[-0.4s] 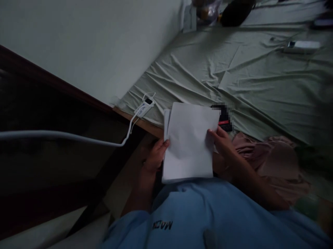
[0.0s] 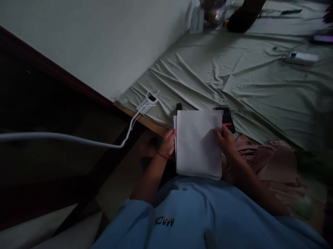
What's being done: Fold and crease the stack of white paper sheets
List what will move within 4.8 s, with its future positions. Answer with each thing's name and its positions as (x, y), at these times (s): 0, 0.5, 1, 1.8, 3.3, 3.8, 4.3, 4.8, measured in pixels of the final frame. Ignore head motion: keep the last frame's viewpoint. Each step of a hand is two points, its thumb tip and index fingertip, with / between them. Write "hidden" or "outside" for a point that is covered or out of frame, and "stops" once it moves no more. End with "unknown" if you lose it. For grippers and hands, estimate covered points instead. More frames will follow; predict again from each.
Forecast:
stack of white paper sheets: (199, 144) (199, 145) (199, 147) (199, 151) (197, 153) (196, 147) (196, 147) (197, 151)
left hand: (179, 129)/(180, 130) (183, 128)/(181, 131) (180, 125)/(183, 130) (184, 132)/(187, 133) (179, 134)/(181, 139) (180, 134)/(180, 137) (180, 134)/(179, 138) (180, 138)/(180, 142)
right hand: (215, 130)/(215, 131) (218, 127)/(217, 128) (216, 128)/(215, 130) (198, 122)/(193, 117) (186, 120)/(186, 122) unknown

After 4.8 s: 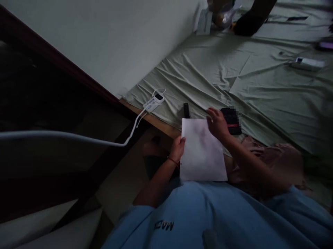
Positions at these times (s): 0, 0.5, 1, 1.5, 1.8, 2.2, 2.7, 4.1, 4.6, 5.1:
stack of white paper sheets: (203, 150) (204, 146) (199, 144) (200, 136) stops
left hand: (186, 137)/(186, 141) (185, 139)/(187, 135) (189, 143)/(188, 140) (185, 141)/(185, 141) (184, 137)/(184, 143) (186, 134)/(184, 140) (186, 134)/(186, 137) unknown
right hand: (208, 118)/(205, 112) (216, 131)/(215, 136) unknown

